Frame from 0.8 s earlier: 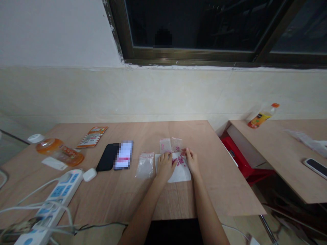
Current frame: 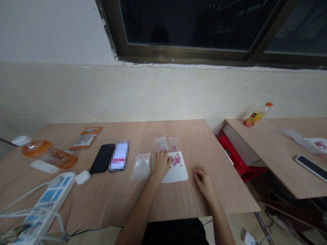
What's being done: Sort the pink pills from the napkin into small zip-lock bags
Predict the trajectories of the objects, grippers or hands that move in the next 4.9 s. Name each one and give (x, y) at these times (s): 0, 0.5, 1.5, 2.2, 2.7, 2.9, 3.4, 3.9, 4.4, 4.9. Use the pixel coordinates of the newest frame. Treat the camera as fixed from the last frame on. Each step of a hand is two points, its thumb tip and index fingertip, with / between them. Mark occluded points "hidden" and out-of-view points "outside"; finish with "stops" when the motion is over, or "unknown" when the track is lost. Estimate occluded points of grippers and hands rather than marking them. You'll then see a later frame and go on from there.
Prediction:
small clear zip-lock bag: (174, 144) (174, 144) (174, 144) (178, 138) (169, 161) (169, 160) (167, 164) (167, 165) (163, 168) (169, 171)
left hand: (171, 157)/(169, 152) (166, 152)/(167, 152) (177, 157)/(177, 155) (170, 155)/(171, 152) (168, 160)/(167, 158) (166, 162)/(162, 158) (169, 164)/(164, 160) (166, 164)/(161, 165) (169, 176)/(165, 159) (175, 179)/(173, 163)
right hand: (195, 173)/(192, 172) (180, 161)/(179, 162) (179, 143)/(179, 138) (180, 139)/(179, 138) (173, 163)/(172, 156) (177, 159)/(178, 157) (168, 162)/(168, 168) (169, 164)/(171, 170) (173, 167)/(175, 174) (177, 168)/(179, 175)

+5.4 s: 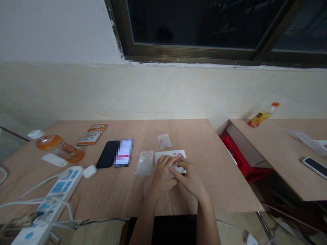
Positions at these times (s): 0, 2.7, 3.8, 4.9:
small clear zip-lock bag: (175, 168) (168, 162) hidden (147, 155)
left hand: (178, 173)/(181, 158) (170, 170)/(165, 153) unknown
right hand: (170, 168)/(170, 170) (177, 156)/(177, 163) (183, 144)/(185, 152) (182, 145)/(181, 152)

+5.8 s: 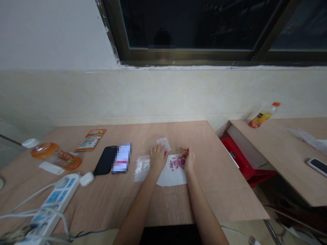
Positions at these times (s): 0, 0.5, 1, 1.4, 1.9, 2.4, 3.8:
small clear zip-lock bag: (163, 144) (163, 145) (167, 157) (168, 163) (173, 169) (173, 170) (172, 165)
left hand: (167, 152)/(165, 147) (165, 150)/(167, 151) (157, 152)/(157, 153) (159, 157)/(156, 154) (174, 165)/(175, 164) (170, 165)/(171, 168) (171, 169)/(169, 157)
right hand: (190, 147)/(181, 149) (195, 147)/(189, 150) (175, 160)/(173, 160) (175, 167)/(174, 172) (173, 167)/(170, 169) (175, 166)/(174, 170) (183, 164)/(183, 165)

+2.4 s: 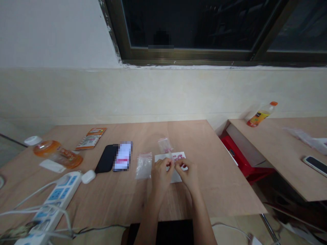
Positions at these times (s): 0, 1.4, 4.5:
small clear zip-lock bag: (174, 167) (173, 162) (164, 158)
left hand: (171, 163)/(172, 165) (172, 166)/(170, 155) (157, 162)/(156, 154)
right hand: (176, 163)/(175, 167) (184, 161)/(183, 162) unknown

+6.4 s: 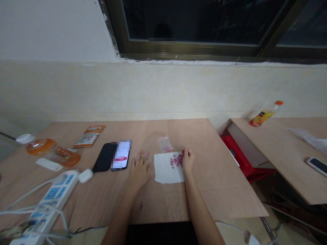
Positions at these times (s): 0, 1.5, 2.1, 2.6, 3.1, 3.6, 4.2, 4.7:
small clear zip-lock bag: (145, 160) (140, 172) stops
small clear zip-lock bag: (165, 144) (162, 143) (166, 158) (169, 161) (172, 166) stops
left hand: (150, 164)/(149, 154) (160, 142)/(155, 136) (156, 154)/(152, 149) (173, 163)/(175, 165) (175, 165)/(179, 164) (170, 166)/(170, 174) (174, 174)/(171, 161) (165, 171)/(167, 158)

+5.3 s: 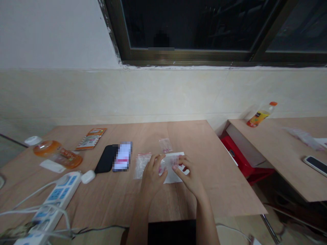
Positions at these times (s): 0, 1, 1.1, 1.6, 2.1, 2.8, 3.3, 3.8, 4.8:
left hand: (163, 168)/(166, 156) (168, 168)/(166, 157) (169, 169)/(167, 157) (163, 165)/(161, 156) (161, 163)/(158, 155) (159, 163)/(157, 155) (159, 164)/(158, 156) (164, 166)/(160, 155) (165, 166)/(168, 160)
right hand: (174, 166)/(173, 167) (183, 155)/(178, 161) (182, 155)/(178, 162) (177, 156)/(176, 164) (174, 156)/(173, 165) (173, 156)/(171, 164) (172, 157)/(169, 163) (172, 157)/(170, 164) (174, 156)/(171, 166)

